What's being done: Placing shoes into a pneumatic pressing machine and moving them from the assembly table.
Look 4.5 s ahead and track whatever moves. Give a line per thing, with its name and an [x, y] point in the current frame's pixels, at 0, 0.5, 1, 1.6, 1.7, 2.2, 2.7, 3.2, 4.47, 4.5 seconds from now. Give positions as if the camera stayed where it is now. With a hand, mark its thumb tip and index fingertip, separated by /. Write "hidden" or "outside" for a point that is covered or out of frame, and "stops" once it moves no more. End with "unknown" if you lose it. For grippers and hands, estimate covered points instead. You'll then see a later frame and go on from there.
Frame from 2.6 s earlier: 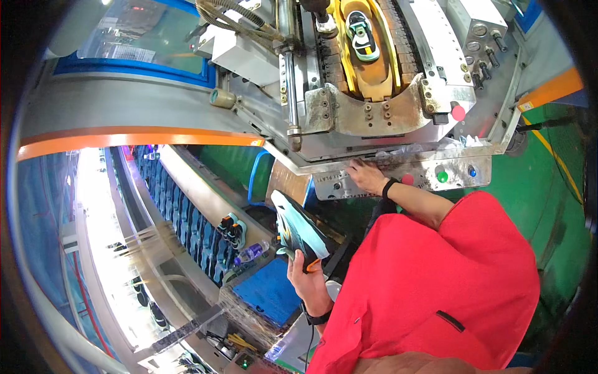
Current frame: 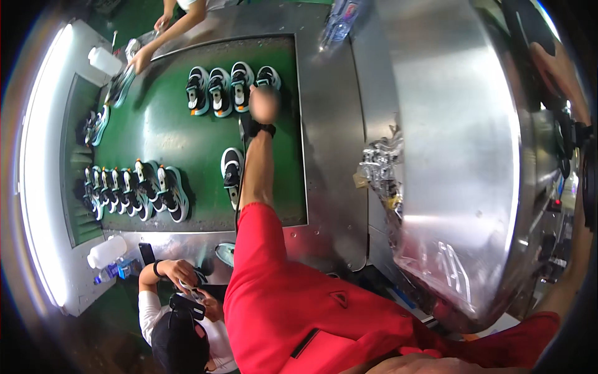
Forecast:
black, white and mint sneaker: [267, 84] hidden hidden hidden hidden hidden hidden hidden [334, 243] [334, 243]
black, white and mint sneaker: hidden [576, 261] [458, 370] outside outside outside outside outside hidden hidden
black, white and mint sneaker: hidden hidden outside outside outside outside outside outside [385, 357] [379, 348]
left hand: [274, 94]/[254, 85] [389, 294]/[398, 271] outside/[459, 363] outside outside/[402, 372] outside [428, 347]/[428, 342] [416, 357]/[415, 353] [363, 319]/[361, 312] [356, 311]/[354, 304]

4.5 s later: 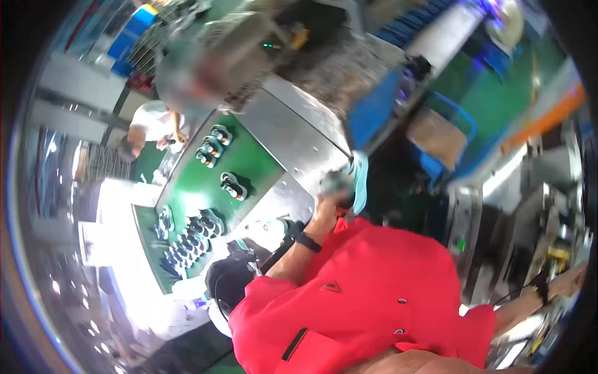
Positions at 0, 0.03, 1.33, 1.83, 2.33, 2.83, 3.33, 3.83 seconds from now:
black, white and mint sneaker: hidden hidden outside [475, 157] [503, 321] [497, 352] [528, 269] [533, 271]
black, white and mint sneaker: hidden hidden hidden [533, 283] [533, 283] [529, 274] [521, 207] [484, 192]
left hand: [346, 189]/[347, 188] [339, 188]/[339, 188] [298, 138]/[305, 142] [455, 134]/[476, 155] [524, 295]/[530, 275] [526, 274]/[529, 266] [509, 203]/[509, 191] [474, 182]/[473, 182]

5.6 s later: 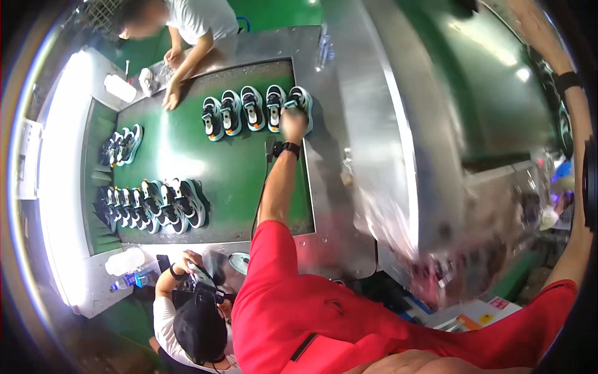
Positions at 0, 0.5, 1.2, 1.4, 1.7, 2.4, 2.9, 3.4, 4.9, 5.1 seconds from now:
black, white and mint sneaker: hidden hidden [516, 356] outside outside outside outside outside outside outside
left hand: [297, 120]/[288, 115] [322, 195]/[316, 188] [495, 335]/[509, 312] outside/[471, 369] outside outside outside outside [443, 365]/[441, 362] [440, 368]/[438, 366]

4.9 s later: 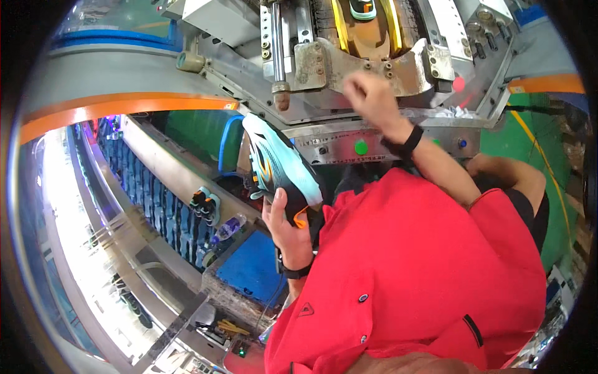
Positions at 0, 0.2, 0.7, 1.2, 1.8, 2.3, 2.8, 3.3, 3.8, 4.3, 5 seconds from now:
black, white and mint sneaker: hidden hidden hidden hidden hidden hidden hidden hidden [382, 0] [382, 0] [358, 62]
black, white and mint sneaker: [282, 171] [292, 172] [308, 188] [338, 222] [329, 282] [349, 310] [343, 308] [346, 317] stops
black, white and mint sneaker: hidden hidden hidden hidden hidden hidden hidden outside [263, 262] [488, 79] outside
left hand: [279, 193]/[282, 187] [286, 193]/[291, 188] [304, 209]/[302, 200] [349, 237]/[335, 224] [330, 283]/[331, 280] [343, 307]/[347, 311] [346, 302]/[352, 308] [322, 312]/[321, 313] [286, 268]/[270, 248] [395, 23]/[366, 18] [343, 85]/[345, 78]
right hand: [349, 85]/[349, 83] [344, 139]/[349, 138] [340, 144]/[340, 139] [348, 134]/[344, 130] [227, 203]/[220, 201] outside [212, 371]/[208, 373] outside [291, 294]/[264, 267] [503, 108]/[508, 85] outside

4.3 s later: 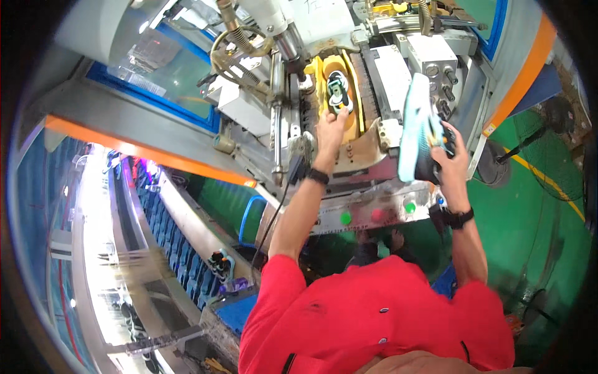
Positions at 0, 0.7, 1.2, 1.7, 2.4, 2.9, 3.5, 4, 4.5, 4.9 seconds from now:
black, white and mint sneaker: [337, 92] [312, 149] [260, 266] [308, 319] outside outside outside stops
black, white and mint sneaker: hidden hidden hidden hidden hidden hidden hidden [408, 95] [360, 81] [339, 94]
black, white and mint sneaker: [422, 131] [359, 83] [328, 88] [337, 98] hidden hidden hidden hidden hidden hidden
black, white and mint sneaker: hidden hidden hidden hidden hidden hidden [183, 369] [295, 221] [465, 137] [441, 91]
left hand: [348, 112]/[334, 112] [310, 167]/[314, 162] [272, 285]/[273, 281] [317, 318]/[320, 315] outside [342, 370]/outside [273, 358]/[271, 340] [303, 241]/[294, 217] [371, 89]/[350, 88] [345, 94]/[344, 94]
right hand: [432, 149]/[440, 127] [355, 72]/[366, 65] [322, 106]/[324, 88] [332, 204]/[330, 203] [158, 362]/outside outside [169, 357]/[164, 345] [350, 225]/[322, 193] [473, 148]/[481, 126] [452, 90]/[457, 73]

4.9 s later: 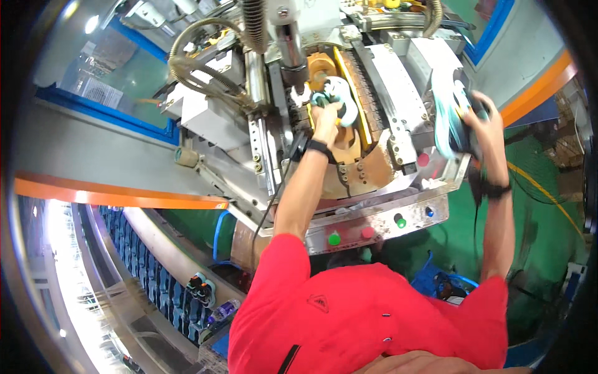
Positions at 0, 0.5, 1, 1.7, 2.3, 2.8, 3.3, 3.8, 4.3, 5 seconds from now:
black, white and mint sneaker: [336, 101] [251, 262] [294, 318] outside outside hidden hidden hidden hidden hidden
black, white and mint sneaker: hidden hidden hidden hidden hidden hidden hidden [405, 77] [341, 88] [250, 302]
black, white and mint sneaker: [453, 112] [328, 94] [327, 104] hidden hidden hidden hidden hidden hidden hidden
black, white and mint sneaker: hidden hidden hidden hidden hidden outside [280, 307] [471, 166] [488, 147] [321, 98]
left hand: [337, 99]/[335, 99] [263, 289]/[255, 275] [308, 316]/[306, 308] [322, 373]/outside outside outside [268, 313]/[266, 291] [411, 118]/[386, 107] [344, 98]/[330, 96] [262, 315]/[259, 306]
right hand: [467, 115]/[472, 96] [323, 83]/[335, 74] [324, 223]/[320, 221] outside outside outside [319, 312]/[302, 282] [478, 187]/[483, 160] [492, 157]/[502, 137] [320, 93]/[328, 81]

